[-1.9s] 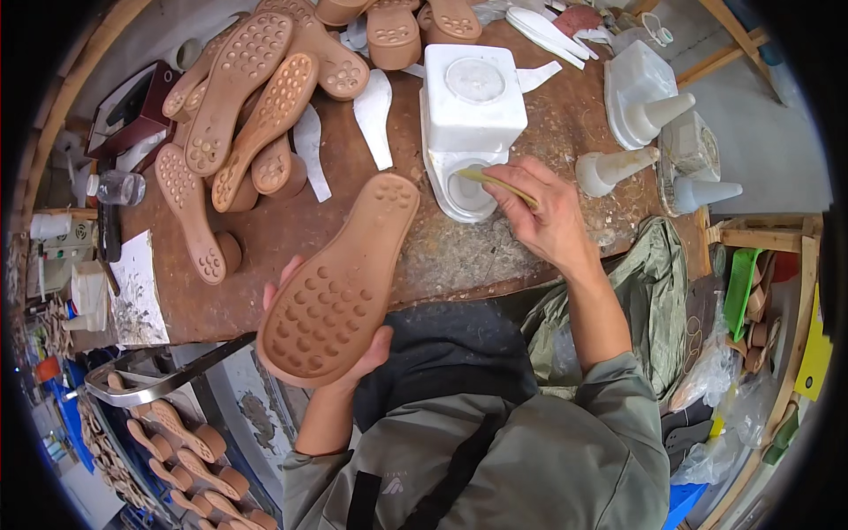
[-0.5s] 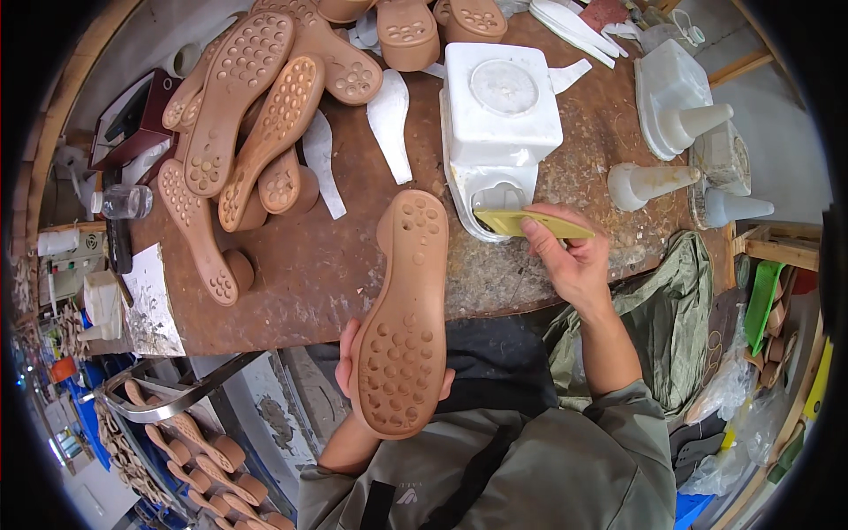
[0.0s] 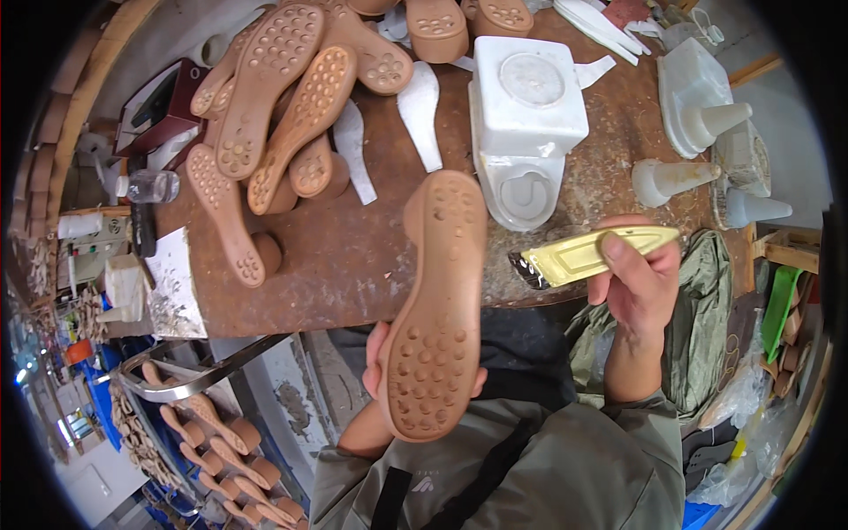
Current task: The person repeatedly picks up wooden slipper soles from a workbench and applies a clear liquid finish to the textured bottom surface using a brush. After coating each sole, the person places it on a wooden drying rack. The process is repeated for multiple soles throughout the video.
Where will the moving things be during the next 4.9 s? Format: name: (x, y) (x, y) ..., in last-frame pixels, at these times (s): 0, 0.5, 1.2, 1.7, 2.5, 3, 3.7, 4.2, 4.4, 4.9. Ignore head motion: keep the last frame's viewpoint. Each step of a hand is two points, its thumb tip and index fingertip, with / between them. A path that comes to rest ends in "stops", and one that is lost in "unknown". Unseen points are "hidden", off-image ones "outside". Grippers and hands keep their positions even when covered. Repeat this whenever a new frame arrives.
tan heeled slipper sole: (435, 307) (466, 360) (475, 400) (478, 406) (464, 401) (424, 316) (404, 254) (431, 267) (434, 299) (423, 399)
yellow-handled brush: (590, 254) (586, 330) (597, 417) (553, 452) (497, 506) (557, 366) (558, 209) (496, 350) (493, 378) (467, 493)
left hand: (391, 379)/(438, 301) (366, 431)/(473, 365) (386, 445)/(487, 402) (364, 433)/(470, 408) (354, 411)/(453, 399) (431, 372)/(418, 291) (454, 311)/(357, 293) (488, 346)/(399, 292) (484, 408)/(403, 317) (474, 459)/(346, 445)
right hand: (603, 241)/(591, 227) (598, 325)/(596, 290) (610, 419)/(614, 394) (553, 455)/(569, 437) (495, 498)/(501, 488) (554, 375)/(555, 350) (558, 207)/(556, 199) (510, 348)/(506, 322) (495, 386)/(494, 360) (468, 496)/(471, 483)

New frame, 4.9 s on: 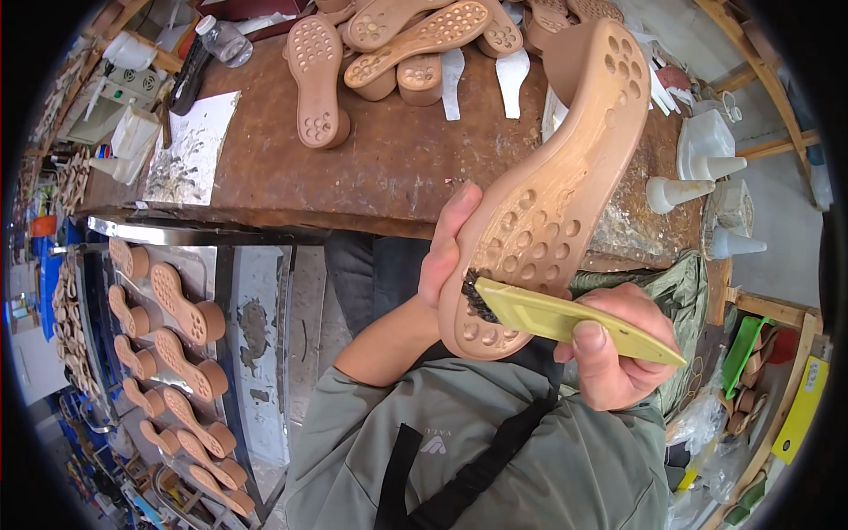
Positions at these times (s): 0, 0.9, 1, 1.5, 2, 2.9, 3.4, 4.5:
tan heeled slipper sole: (554, 199) (582, 282) (581, 288) (588, 305) (593, 309) (539, 261) (542, 253) (507, 248)
yellow-handled brush: (570, 319) (576, 362) (578, 364) (594, 369) (613, 367) (590, 234) (593, 273) (606, 176)
left hand: (538, 328)/(479, 219) (550, 368)/(535, 238) (545, 372)/(544, 240) (539, 387)/(571, 253) (538, 389)/(583, 255) (458, 199)/(554, 170) (455, 197)/(554, 170) (482, 266)/(510, 251)
right hand: (567, 328)/(580, 299) (572, 366)/(589, 344) (575, 368)/(591, 348) (596, 376)/(604, 358) (624, 371)/(619, 359) (592, 235)/(598, 215) (587, 279)/(601, 258) (606, 175)/(606, 169)

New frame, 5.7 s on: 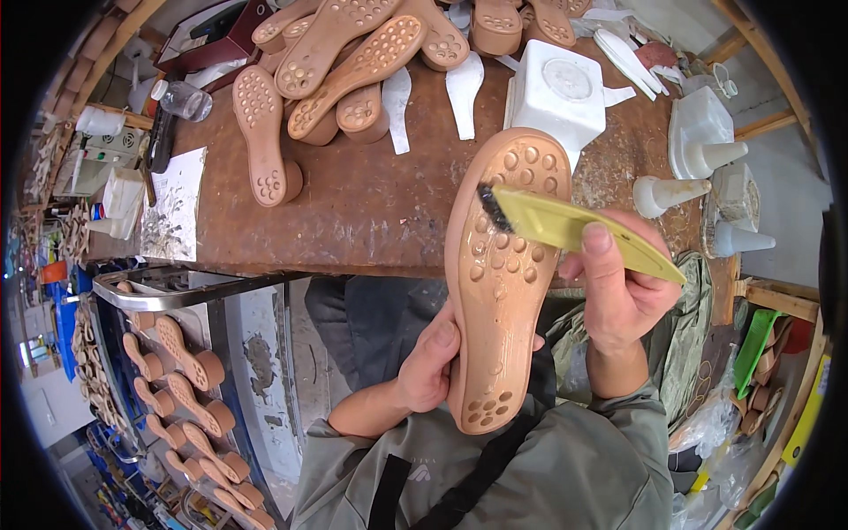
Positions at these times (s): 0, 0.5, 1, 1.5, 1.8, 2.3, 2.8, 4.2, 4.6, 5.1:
tan heeled slipper sole: (504, 278) (484, 302) (457, 322) (441, 356) (450, 367) (471, 401) (475, 414) (446, 302) (391, 294) hidden
yellow-handled brush: (578, 231) (545, 343) (529, 420) (498, 474) (485, 494) (475, 508) (480, 505) (495, 341) (604, 245) (614, 180)
left hand: (448, 324)/(505, 278) (419, 355)/(492, 299) (395, 359)/(470, 298) (375, 342)/(456, 308) (396, 341)/(475, 327) (440, 358)/(500, 367) (466, 366)/(505, 380) (401, 299)/(452, 278) (398, 364)/(367, 289) unknown
right hand: (582, 238)/(583, 220) (548, 347)/(556, 326) (530, 423)/(540, 407) (498, 477)/(510, 469) (487, 494)/(488, 491) (480, 508)/(469, 504) (477, 499)/(475, 491) (512, 333)/(510, 323) (617, 248)/(605, 246) (629, 182)/(614, 184)

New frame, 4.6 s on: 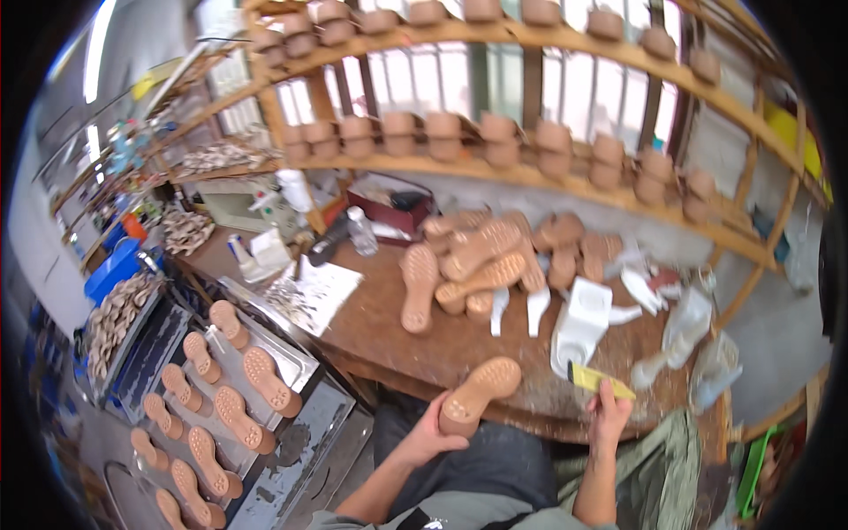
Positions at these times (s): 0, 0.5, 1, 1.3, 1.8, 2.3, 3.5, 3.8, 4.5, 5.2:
tan heeled slipper sole: (478, 394) (344, 189) (372, 10) (369, 17) hidden hidden hidden hidden hidden hidden
yellow-handled brush: (600, 382) (606, 345) (594, 246) (620, 245) (616, 295) (556, 328) (616, 377) (592, 368) (585, 368) (580, 357)
tan heeled slipper sole: (480, 248) (480, 248) (480, 248) (480, 248) (480, 248) (482, 247) (502, 366) (504, 373) (512, 385) (521, 395)
left hand: (468, 435)/(459, 395) (325, 265)/(320, 209) (381, 2)/(365, 7) (377, 18)/(360, 21) (420, 299)/(402, 298) (478, 257)/(478, 252) (506, 402)/(467, 349) (506, 421)/(484, 366) (487, 416)/(492, 390) (468, 401)/(511, 405)
right hand: (607, 381)/(601, 383) (612, 343)/(607, 348) (598, 242)/(595, 251) (627, 240)/(624, 246) (618, 279)/(617, 287) (540, 322)/(548, 309) (623, 365)/(616, 365) (591, 367)/(591, 365) (584, 366)/(582, 366) (582, 356)/(582, 351)

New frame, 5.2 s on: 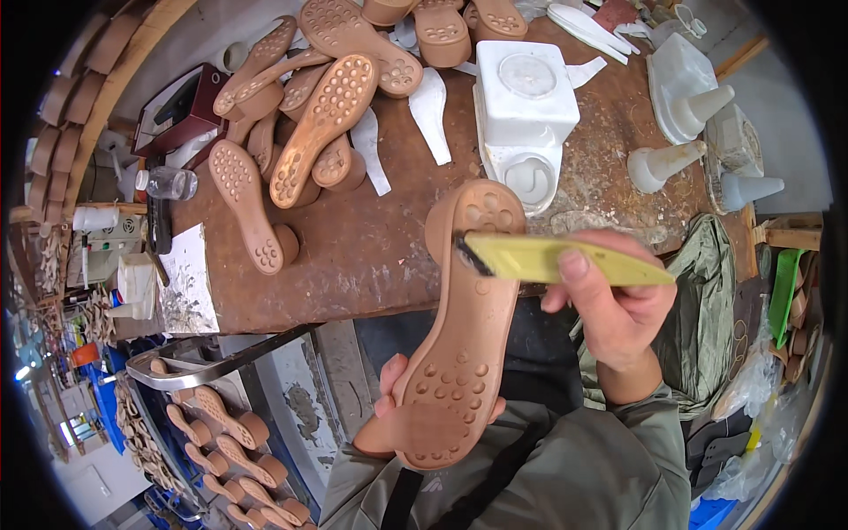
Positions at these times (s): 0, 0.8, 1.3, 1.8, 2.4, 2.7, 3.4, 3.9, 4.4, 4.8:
yellow-handled brush: (562, 261) (568, 377) (533, 427) (502, 479) (688, 338) (559, 360) (589, 197) (558, 196) (540, 288) (503, 394)
tan heeled slipper sole: (466, 331) (474, 354) (479, 351) (479, 341) (414, 332) (416, 334) (410, 240) (414, 235) (435, 249) (466, 299)
left hand: (387, 387)/(460, 336) (385, 430)/(473, 388) (360, 425)/(466, 386) (348, 420)/(448, 361) (446, 457)/(357, 332) (385, 485)/(327, 353) (452, 297)/(342, 255) (457, 297)/(357, 265) (485, 320)/(366, 302) (493, 421)/(407, 409)
right hand: (568, 260)/(562, 238) (575, 380)/(579, 359) (531, 434)/(541, 416) (500, 473)/(507, 470) (734, 287)/(715, 268) (522, 342)/(555, 277) (597, 194)/(588, 184) (557, 195)/(553, 189) (555, 280)/(546, 263) (509, 399)/(508, 379)

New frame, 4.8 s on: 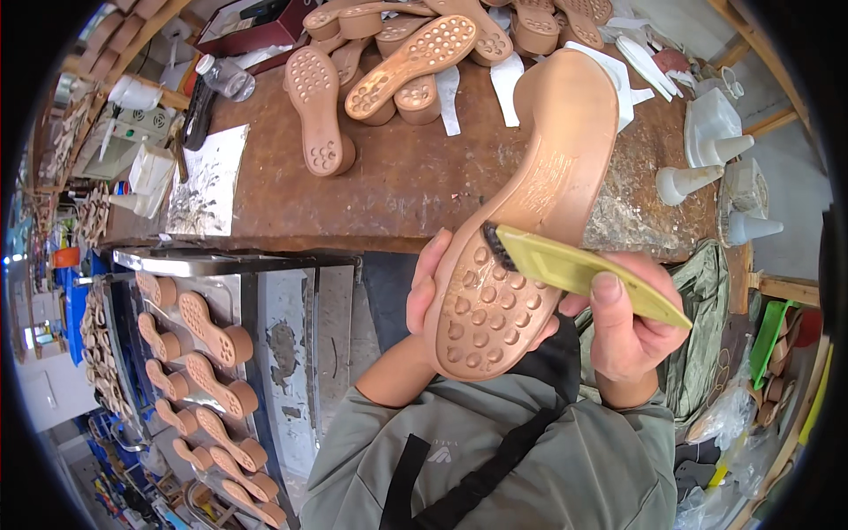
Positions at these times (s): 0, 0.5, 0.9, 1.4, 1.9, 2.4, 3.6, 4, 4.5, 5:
yellow-handled brush: (586, 272) (537, 401) (535, 424) (558, 435) (581, 425) (609, 271) (578, 347) (596, 272) (606, 179) (621, 194)
tan heeled slipper sole: (533, 219) (534, 269) (549, 328) (557, 359) (563, 367) (490, 291) (505, 303) (496, 300) (510, 250) (510, 225)
left hand: (541, 337)/(489, 281) (544, 369)/(425, 314) (533, 407)/(466, 311) (532, 434)/(518, 329) (530, 430)/(544, 327) (416, 291)/(500, 201) (405, 261)/(525, 209) (428, 247)/(509, 223) (483, 263)/(518, 250) (485, 230)/(518, 224)
right hand: (590, 277)/(592, 256) (536, 406)/(551, 384) (538, 430)/(546, 417) (560, 438)/(563, 427) (583, 433)/(584, 422) (613, 277)/(613, 245) (579, 351)/(581, 336) (598, 276)/(596, 264) (605, 178)/(606, 170) (623, 184)/(617, 187)

